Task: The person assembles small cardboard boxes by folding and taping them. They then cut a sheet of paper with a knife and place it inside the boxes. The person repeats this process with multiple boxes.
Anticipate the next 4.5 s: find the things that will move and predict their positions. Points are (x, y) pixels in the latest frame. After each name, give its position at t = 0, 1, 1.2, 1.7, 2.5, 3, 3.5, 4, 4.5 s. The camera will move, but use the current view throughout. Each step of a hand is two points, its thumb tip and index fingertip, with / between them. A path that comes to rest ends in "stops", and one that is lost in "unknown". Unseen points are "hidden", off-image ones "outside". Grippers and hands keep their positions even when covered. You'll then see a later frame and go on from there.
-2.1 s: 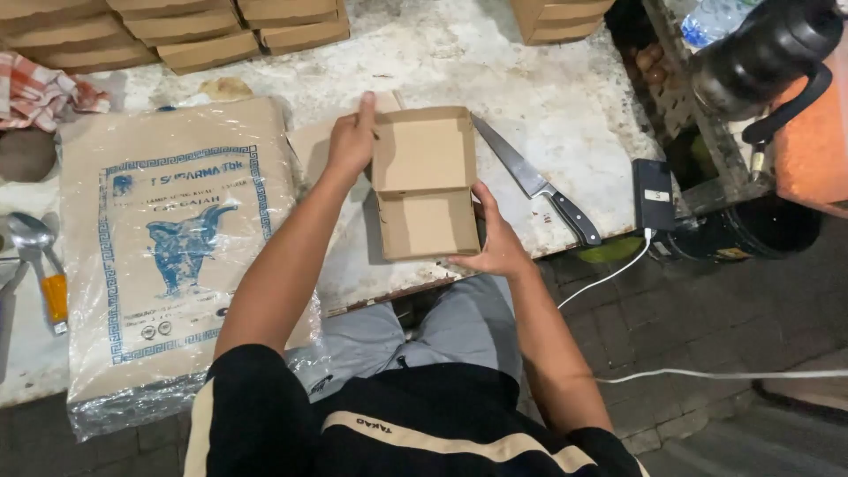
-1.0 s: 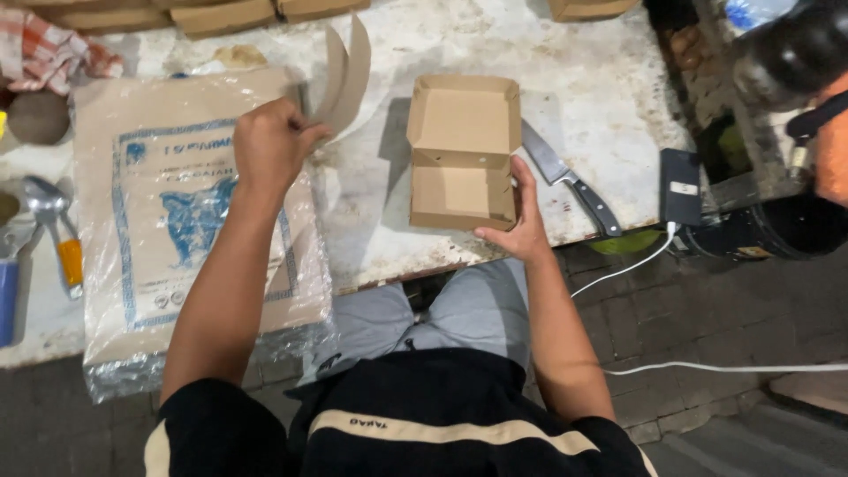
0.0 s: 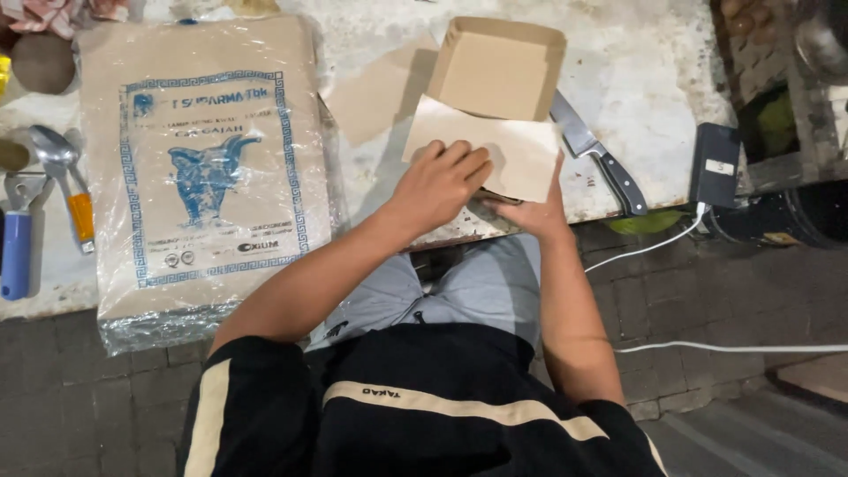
small brown cardboard box: (488, 117) (488, 111) (486, 117) (487, 114) (492, 132) (482, 136) (484, 130) (485, 172) (479, 172)
small brown paper liner: (484, 148) (481, 151) (481, 156) (481, 155) (483, 172) (474, 175) (475, 174) hidden hidden
left hand: (481, 171)/(488, 165) (469, 203)/(468, 182) (450, 200)/(444, 182) (451, 196)/(447, 179) (431, 172)/(426, 150) (458, 170)/(417, 139) (444, 74)/(424, 44) (420, 193)/(461, 175) (443, 210)/(451, 186)
right hand: (483, 208)/(542, 141) (517, 185)/(548, 122) (521, 185)/(550, 124) (517, 168)/(536, 122) (524, 185)/(540, 143) (512, 193)/(534, 137) (523, 186)/(552, 147) (510, 212)/(569, 170) (543, 202)/(557, 174)

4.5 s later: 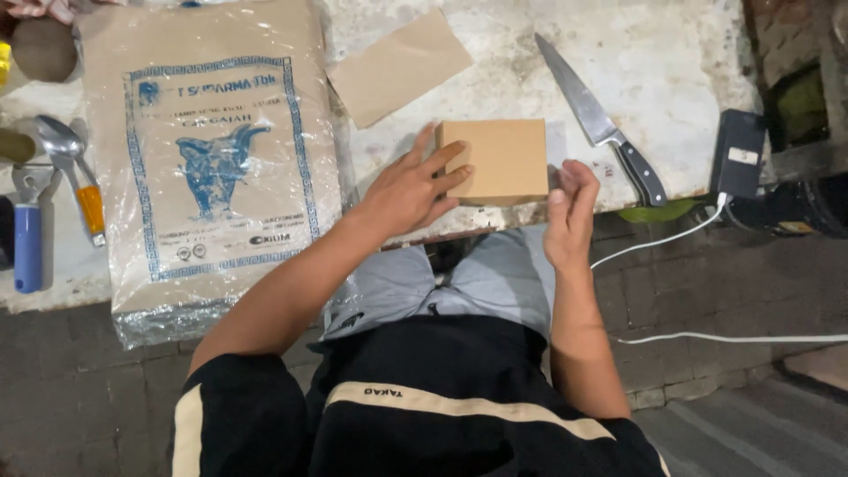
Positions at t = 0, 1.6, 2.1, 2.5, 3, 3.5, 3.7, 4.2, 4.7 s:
small brown cardboard box: hidden hidden hidden hidden (521, 133) (488, 158) (473, 130) stops
small brown paper liner: (399, 68) (399, 68) (399, 68) (399, 68) (399, 68) (399, 68) (399, 68) (386, 79) (387, 59)
left hand: (456, 200)/(465, 174) (457, 149)/(445, 153) (454, 148)/(437, 154) (458, 151)/(438, 154) (477, 205)/(505, 158) (466, 137)/(472, 112) (425, 52)/(426, 74) (388, 93)/(364, 45) (358, 41)/(363, 29)
right hand: (559, 191)/(574, 162) outside unknown

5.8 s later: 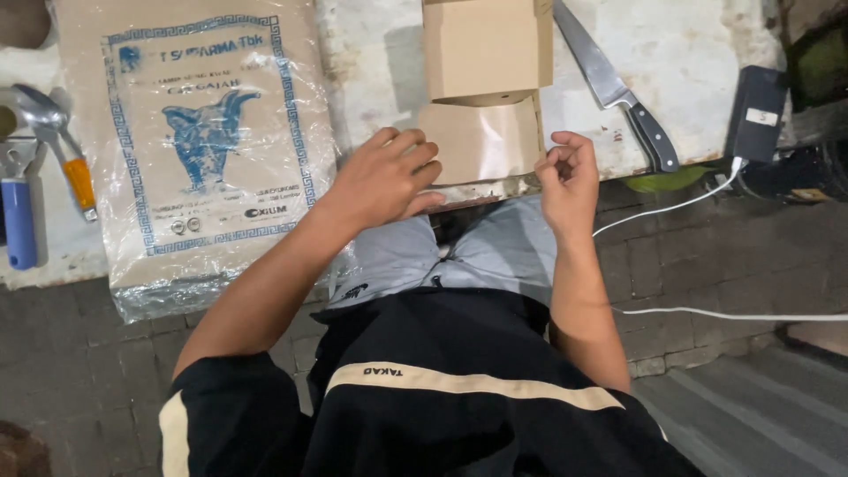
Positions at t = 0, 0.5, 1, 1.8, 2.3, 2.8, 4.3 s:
small brown cardboard box: (486, 93) (484, 92) (475, 106) (478, 104) (485, 141) (485, 139) hidden
left hand: (444, 190)/(432, 169) (443, 174)/(437, 172) (458, 214)/(433, 179) (417, 56)/(387, 26) (436, 179)/(462, 171) (453, 189)/(459, 172) (443, 84)/(426, 44)
right hand: (543, 164)/(557, 138) (531, 143)/(548, 119) (535, 143)/(544, 122) (516, 186)/(560, 139) (522, 180)/(567, 138) (537, 175)/(564, 144) outside

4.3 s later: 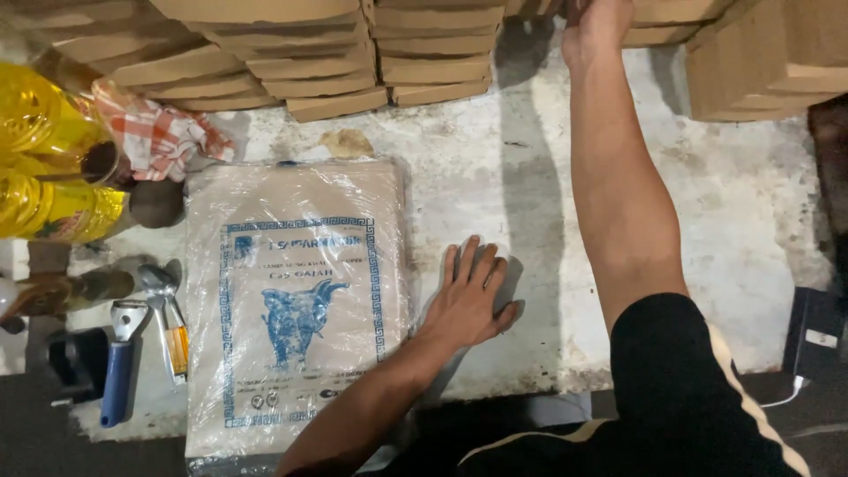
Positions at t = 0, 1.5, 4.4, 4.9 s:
left hand: (518, 305)/(503, 261) outside/(315, 472) (576, 275)/(540, 275) (506, 400)/(510, 382)
right hand: outside (539, 323)/(537, 319) (626, 361)/(652, 354) (643, 398)/(656, 394)

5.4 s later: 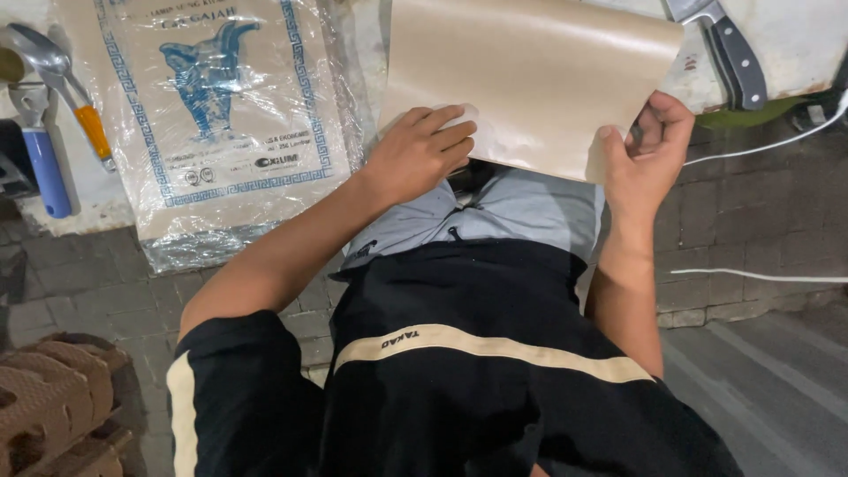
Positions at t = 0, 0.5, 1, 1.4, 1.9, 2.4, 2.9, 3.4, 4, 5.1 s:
large brown paper sheet: (530, 82) (518, 57) (512, 35) (509, 36) (501, 32) (505, 29) (499, 33) (505, 44) (478, 38) outside
left hand: (474, 155)/(473, 143) (438, 108)/(449, 110) (445, 108)/(449, 105) (444, 107)/(448, 106) (450, 102)/(454, 99) (465, 25)/outside outside outside (573, 28)/outside (466, 139)/(463, 119)
right hand: (603, 126)/(652, 103) (590, 103)/(641, 76) (584, 101)/(629, 61) (581, 100)/(629, 59) (454, 11)/outside (460, 16)/outside (489, 6)/outside (586, 44)/outside (571, 75)/(617, 28) (700, 59)/(752, 16)

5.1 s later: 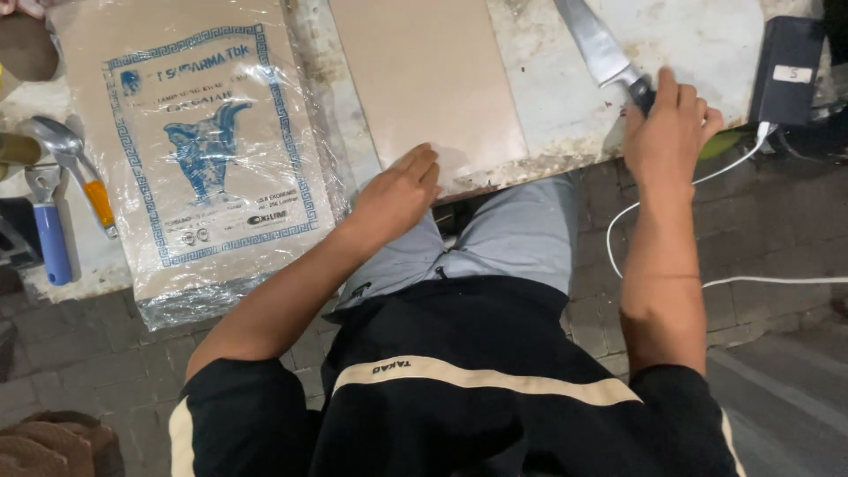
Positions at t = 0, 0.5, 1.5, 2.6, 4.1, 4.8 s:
large brown paper sheet: (431, 73) (423, 100) (434, 110) (444, 91) (454, 128) (455, 142)
black-handled kitchen knife: (619, 70) (615, 216) (545, 250) (543, 210) (548, 223) (545, 223)
left hand: (436, 187)/(432, 170) (421, 213)/(421, 198) (493, 232)/(491, 148) (500, 205)/(541, 145) (514, 172)/(513, 109) (508, 193)/(514, 130)
right hand: (630, 107)/(664, 71) (608, 263)/(620, 244) (553, 289)/(558, 268) (541, 253)/(547, 223) (542, 266)/(548, 244) (540, 270)/(541, 247)

